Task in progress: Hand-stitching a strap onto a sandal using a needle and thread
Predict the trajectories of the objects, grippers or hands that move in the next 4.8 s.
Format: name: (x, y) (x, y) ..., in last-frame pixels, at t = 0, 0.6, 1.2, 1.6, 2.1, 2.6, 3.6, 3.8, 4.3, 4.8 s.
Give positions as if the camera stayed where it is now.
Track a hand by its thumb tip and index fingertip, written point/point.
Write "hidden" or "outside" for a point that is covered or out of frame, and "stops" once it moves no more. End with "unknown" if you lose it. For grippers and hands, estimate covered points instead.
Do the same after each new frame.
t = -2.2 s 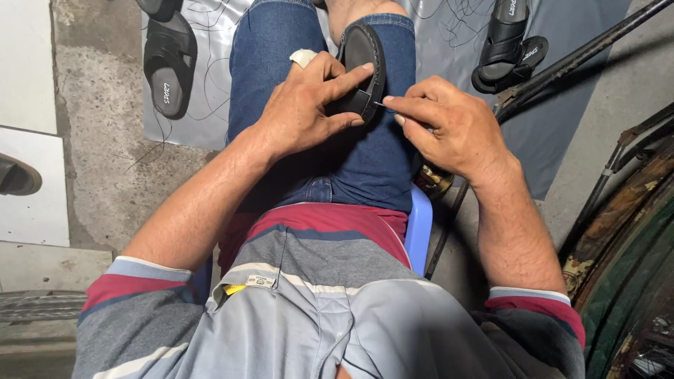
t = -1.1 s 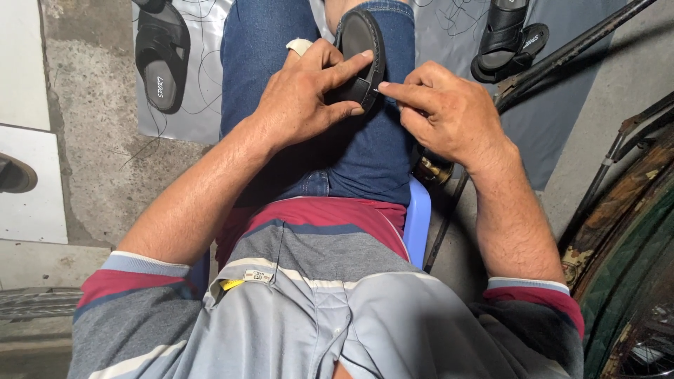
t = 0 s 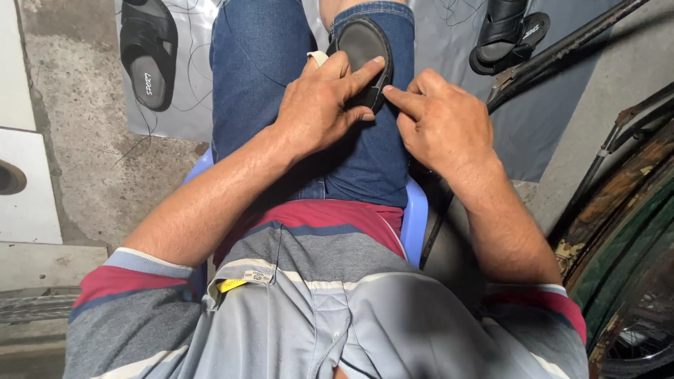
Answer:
black slide sandal: (362, 65) (360, 62) (353, 82) (364, 76) (362, 74) (360, 73) (356, 71) (356, 74) stops
brass-handled stitching awl: (398, 99) (393, 93) (388, 104) (384, 110) (383, 105) (383, 107) (444, 99) (428, 119) (417, 136) (391, 128)
black sewing thread: hidden hidden hidden hidden (395, 93) (402, 98) (414, 106) (392, 123) (396, 121) (377, 121)
left hand: (371, 117)/(381, 59) (371, 112)/(377, 55) (331, 96)/(342, 69) (368, 83)/(368, 83) (358, 104)/(357, 102) (353, 96)/(369, 81) (344, 105)/(380, 81) (340, 107)/(370, 78) (366, 116)/(370, 106) (347, 128)/(354, 128)
right hand: (406, 110)/(388, 89) (402, 93)/(387, 84) (385, 109)/(385, 95) (383, 117)/(381, 102) (380, 115)/(380, 96) (378, 119)/(378, 100) (446, 131)/(429, 93) (434, 135)/(414, 99) (383, 141)/(401, 86) (376, 116)/(375, 107)

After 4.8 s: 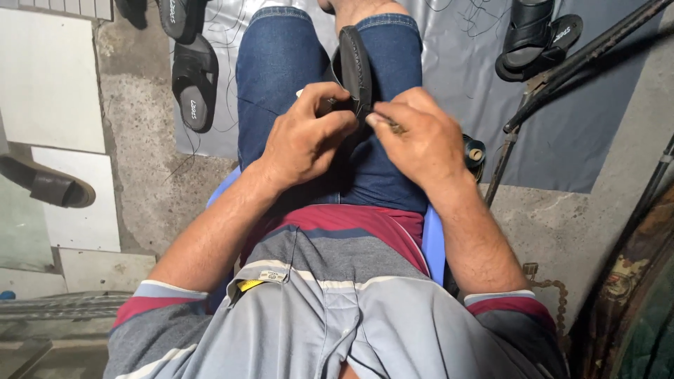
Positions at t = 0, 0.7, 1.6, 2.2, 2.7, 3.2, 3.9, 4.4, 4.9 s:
black slide sandal: (354, 80) (351, 84) (353, 83) (339, 96) (360, 83) (369, 79) (374, 78) stops
brass-handled stitching awl: (392, 124) (624, 95) (406, 109) (461, 81) (413, 108) (402, 101) (405, 103) (406, 101) (411, 102)
black sewing thread: (364, 109) (369, 116) (371, 101) (399, 94) (260, 91) stops
left hand: (347, 125)/(353, 123) (341, 133)/(341, 105) (344, 104)/(349, 90) (154, 55)/(145, 64) (364, 130)/(342, 95) (376, 122)/(366, 76) (377, 118)/(377, 73) (379, 119)/(379, 72) (388, 120)/(386, 75)
right hand: (377, 114)/(376, 105) (626, 75)/(659, 37) (383, 101)/(377, 97) (461, 91)/(458, 70) (418, 116)/(404, 94) (411, 109)/(391, 93) (420, 109)/(391, 96) (420, 106)/(394, 94) (422, 108)/(403, 96)

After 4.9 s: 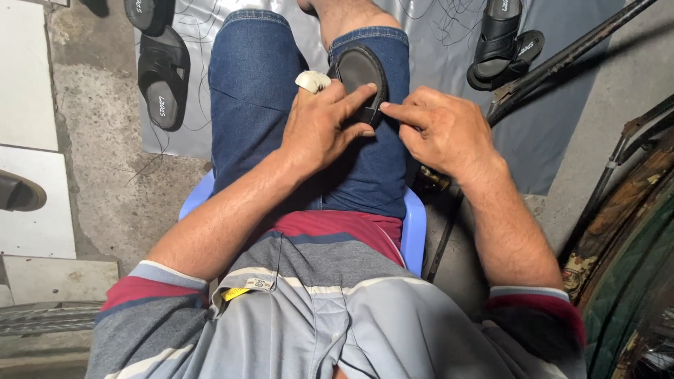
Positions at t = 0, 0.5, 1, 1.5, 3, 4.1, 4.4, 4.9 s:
black slide sandal: (361, 88) (364, 90) (360, 85) (351, 85) (347, 91) (340, 97) stops
brass-handled stitching awl: (395, 115) (395, 114) (389, 104) (378, 105) (420, 106) (421, 111) (421, 114) (421, 117)
black sewing thread: (247, 102) (247, 102) (247, 102) hidden (382, 106) (372, 110) stops
left hand: (372, 131)/(371, 88) (376, 126)/(375, 85) (373, 118)/(372, 78) (352, 117)/(345, 66) (346, 112)/(368, 87) (322, 117)/(327, 106) (317, 110)/(320, 111) (322, 119)/(325, 123)
right hand: (406, 120)/(387, 109) (404, 118)/(386, 106) (396, 102)/(380, 98) (385, 107)/(375, 98) (440, 128)/(416, 96) (390, 105)/(392, 105) (391, 107)/(393, 107) (392, 111)/(393, 110)

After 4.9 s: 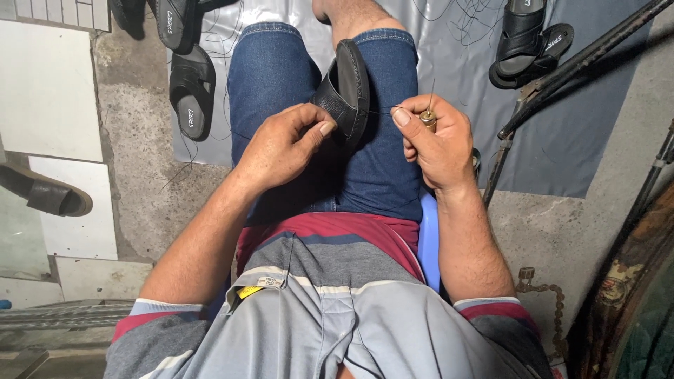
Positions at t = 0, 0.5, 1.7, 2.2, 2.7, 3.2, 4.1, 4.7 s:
black slide sandal: (345, 99) (334, 107) (334, 107) (344, 100) (332, 108) (344, 91) (349, 83) (353, 88)
brass-handled stitching awl: (428, 116) (411, 124) (403, 130) (392, 136) (394, 117) (376, 115) (382, 106) (382, 118)
black sewing thread: (379, 112) (278, 75) (364, 119) (354, 137) hidden hidden hidden hidden
left hand: (328, 122)/(332, 126) (204, 57)/(220, 66) (206, 128)/(215, 134) (340, 150)/(344, 105) (157, 69)/(113, 51) (347, 127)/(348, 110) (360, 117)/(365, 111) (362, 127)/(366, 124)
right hand: (397, 111)/(400, 110) (387, 121)/(384, 103) (377, 132)/(379, 135) (358, 141)/(362, 147) (396, 129)/(383, 105) (391, 123)/(370, 109) (387, 108)/(371, 99) (388, 122)/(375, 111)

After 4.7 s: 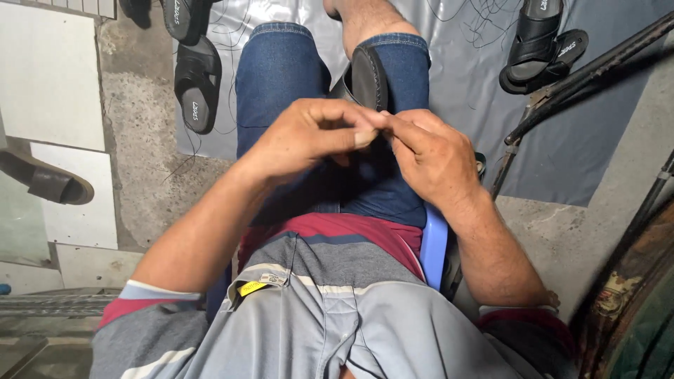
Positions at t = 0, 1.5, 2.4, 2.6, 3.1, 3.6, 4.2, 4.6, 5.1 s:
black slide sandal: (364, 97) (361, 104) (353, 110) (350, 108) (334, 114) (337, 106) (359, 115) (368, 132) (354, 131)
brass-handled stitching awl: (392, 126) (421, 120) (600, 141) (630, 118) (388, 151) (398, 133) (410, 138) (411, 173) (388, 159)
black sewing thread: hidden (382, 113) (378, 118) (364, 122) (359, 137) (360, 126) hidden hidden hidden
left hand: (372, 138)/(376, 134) (351, 135)/(347, 92) (332, 124)/(343, 123) (332, 138)/(337, 145) (318, 145)/(320, 138) (338, 155)/(329, 111) (351, 155)/(353, 121) (363, 183)/(363, 143) (355, 168)/(354, 133)
right hand: (398, 130)/(385, 118) (391, 115)/(392, 109) (667, 79)/(657, 110) (614, 91)/(654, 64) (369, 153)/(367, 149) (378, 131)/(368, 124) (383, 134)/(379, 126) (391, 160)/(393, 154) (369, 157)/(372, 149)

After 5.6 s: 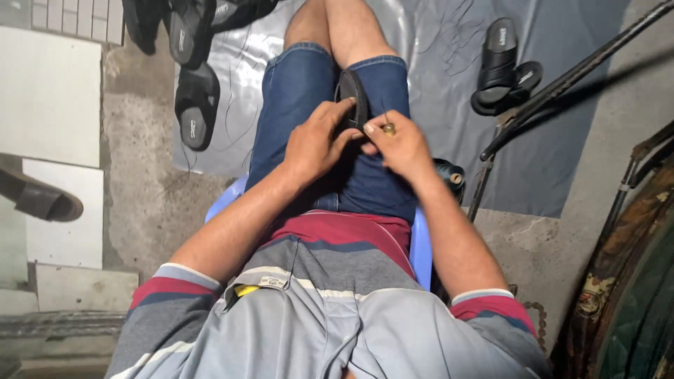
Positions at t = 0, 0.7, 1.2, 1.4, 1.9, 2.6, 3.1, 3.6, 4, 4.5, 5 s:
black slide sandal: (352, 103) (340, 117) (351, 97) (350, 94) (352, 90) (359, 90) (359, 88) (362, 89) (361, 98) (354, 95) (351, 100)
brass-handled stitching awl: (389, 128) (410, 104) (375, 121) (375, 115) (379, 109) (389, 111) (385, 115) (380, 121) (378, 123) (374, 120) (370, 119)
left hand: (356, 132)/(352, 99) (164, 109)/(149, 109) (356, 131)/(351, 113) (358, 127)/(352, 114) (360, 119)/(358, 114) (372, 119)/(373, 114) (370, 118)/(368, 113) (355, 118)/(358, 118) (348, 117)/(351, 100) (353, 121)/(343, 113) (340, 113)/(332, 95)
right hand: (368, 130)/(367, 128) (412, 112)/(396, 94) (385, 129)/(367, 118) (389, 122)/(370, 112) (392, 112)/(372, 105) (400, 113)/(383, 106) (389, 117)/(380, 106) (382, 123)/(371, 112) (378, 128)/(372, 115) (382, 128)/(365, 111) (369, 124)/(364, 111)

